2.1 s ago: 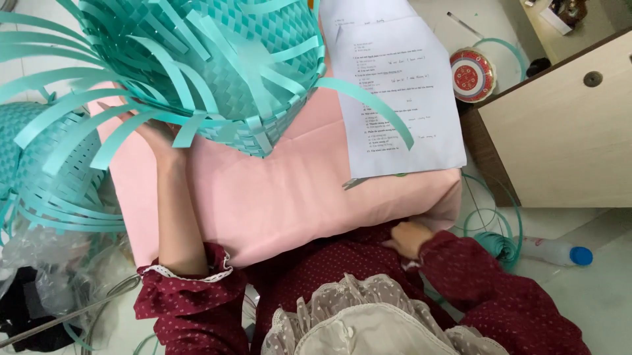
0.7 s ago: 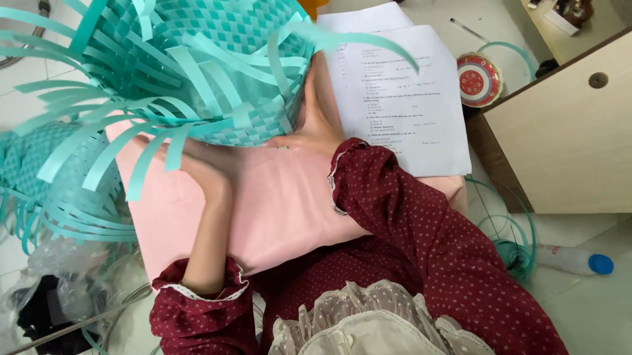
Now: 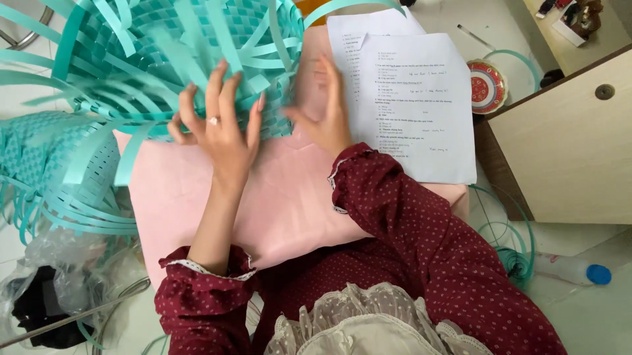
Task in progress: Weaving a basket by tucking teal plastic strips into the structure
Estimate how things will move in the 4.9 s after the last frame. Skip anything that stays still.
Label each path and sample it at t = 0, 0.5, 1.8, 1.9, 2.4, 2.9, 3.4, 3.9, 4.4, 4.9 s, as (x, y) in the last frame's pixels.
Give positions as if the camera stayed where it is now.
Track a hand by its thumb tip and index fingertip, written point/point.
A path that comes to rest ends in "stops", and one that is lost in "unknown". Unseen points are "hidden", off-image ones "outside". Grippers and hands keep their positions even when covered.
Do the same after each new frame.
left hand: (259, 99)/(238, 76) (247, 105)/(243, 110) (272, 154)/(274, 164) (266, 143)/(260, 141) (272, 134)/(262, 130) (257, 130)/(245, 131) (245, 109)/(233, 85) (251, 111)/(233, 126) (250, 112)/(238, 114) (240, 114)/(239, 103)
right hand: (283, 113)/(327, 57) (285, 88)/(268, 90) (281, 104)/(269, 85) (281, 104)/(267, 86) (278, 105)/(267, 85) (280, 108)/(273, 80) (271, 111)/(264, 87) (266, 120)/(257, 98) (273, 114)/(259, 98) (271, 111)/(260, 85)

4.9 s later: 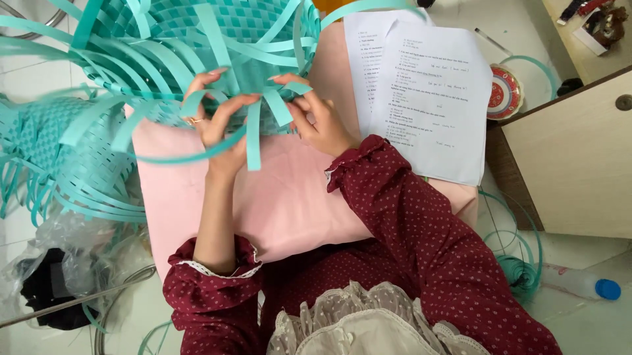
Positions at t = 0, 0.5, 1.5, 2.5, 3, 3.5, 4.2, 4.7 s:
left hand: (256, 106)/(255, 95) (266, 106)/(245, 120) (269, 111)/(282, 106) (226, 115)/(167, 211) (27, 181)/outside (249, 126)/(232, 120) (250, 107)/(227, 89) (231, 112)/(196, 72)
right hand: (286, 105)/(277, 78) (281, 108)/(275, 82) (285, 106)/(281, 70) (264, 124)/(246, 101) (274, 108)/(251, 93) (282, 106)/(264, 86) (308, 12)/outside (255, 64)/(239, 83)

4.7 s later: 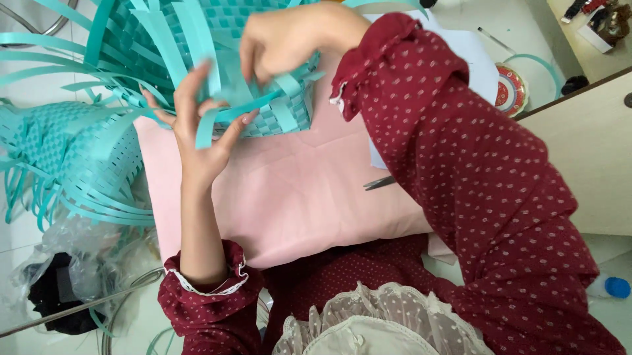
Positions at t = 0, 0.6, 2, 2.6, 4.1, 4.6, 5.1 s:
teal woven plastic basket: (203, 57) (204, 60) (203, 63) (200, 63) stops
left hand: (245, 115)/(212, 76) (235, 121)/(244, 112) (242, 119)/(239, 113) (243, 123)/(244, 114) (238, 122)/(246, 111) (230, 124)/(248, 100) (238, 117)/(253, 104)
right hand: (269, 67)/(252, 85) (266, 117)/(281, 105) (249, 99)/(238, 89) (245, 92)/(228, 77) (236, 87)/(253, 77) (269, 114)/(250, 105) (296, 162)/(261, 147)

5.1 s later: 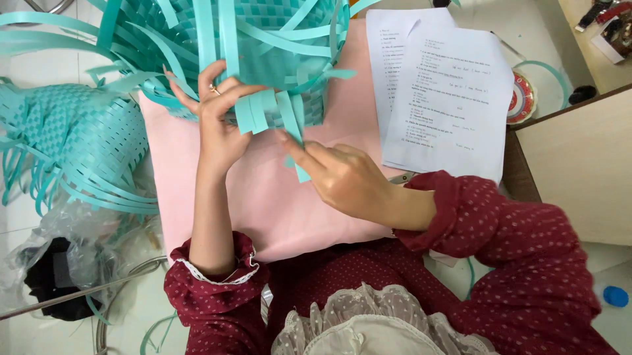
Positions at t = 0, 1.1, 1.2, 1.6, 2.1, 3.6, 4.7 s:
left hand: (257, 106)/(274, 93) (269, 100)/(270, 90) (268, 99)/(273, 89) (281, 96)/(268, 92) (281, 90)/(268, 92) (289, 86)/(236, 109) (284, 85)/(275, 98)
right hand: (316, 154)/(283, 137) (291, 167)/(294, 128) (293, 145)/(304, 108) (297, 123)/(296, 117) (296, 117)/(299, 105) (302, 108)/(315, 111) (289, 107)/(302, 107)

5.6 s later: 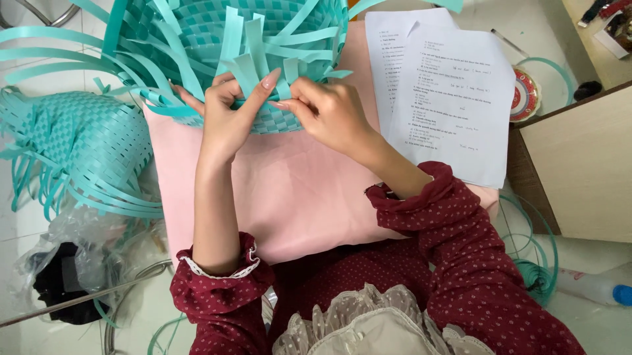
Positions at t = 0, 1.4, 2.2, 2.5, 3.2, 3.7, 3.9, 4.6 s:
left hand: (277, 78)/(235, 116) (280, 98)/(268, 90) (283, 110)/(278, 91) (290, 98)/(266, 97) (290, 100)/(269, 95) (280, 106)/(229, 110) (228, 111)/(190, 170) (213, 102)/(201, 110)
right hand: (278, 101)/(305, 106) (289, 137)/(298, 136) (290, 134)/(291, 148) (292, 131)/(297, 152) (292, 133)/(314, 140) (297, 126)/(312, 130) (299, 128)/(302, 123) (279, 112)/(281, 82)

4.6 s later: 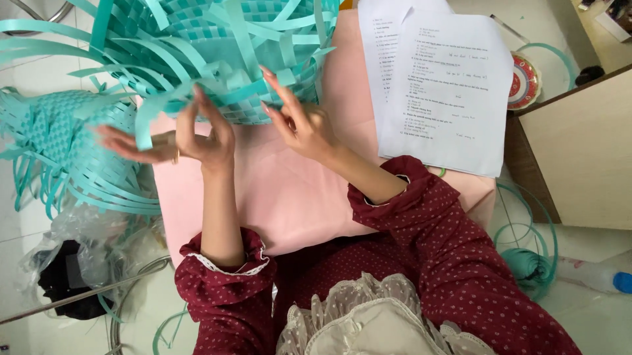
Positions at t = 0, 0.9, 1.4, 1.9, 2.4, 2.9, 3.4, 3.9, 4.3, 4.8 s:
teal woven plastic basket: (213, 49) (227, 50) (229, 49) (229, 50) (230, 48) stops
left hand: (202, 97)/(190, 106) (256, 106)/(258, 98) (272, 94)/(249, 83) (257, 84)/(247, 66) (267, 83)/(255, 98) (256, 84)/(253, 71) (267, 93)/(256, 67) (278, 94)/(269, 90) (270, 87)/(261, 97) (273, 84)/(247, 57)
right hand: (267, 106)/(266, 75) (287, 84)/(297, 58) (291, 91)/(297, 60) (291, 93)/(298, 62) (301, 94)/(297, 64) (289, 94)/(299, 62) (288, 94)/(299, 61) (294, 91)/(296, 62) (293, 90)/(291, 63) (300, 87)/(295, 59)

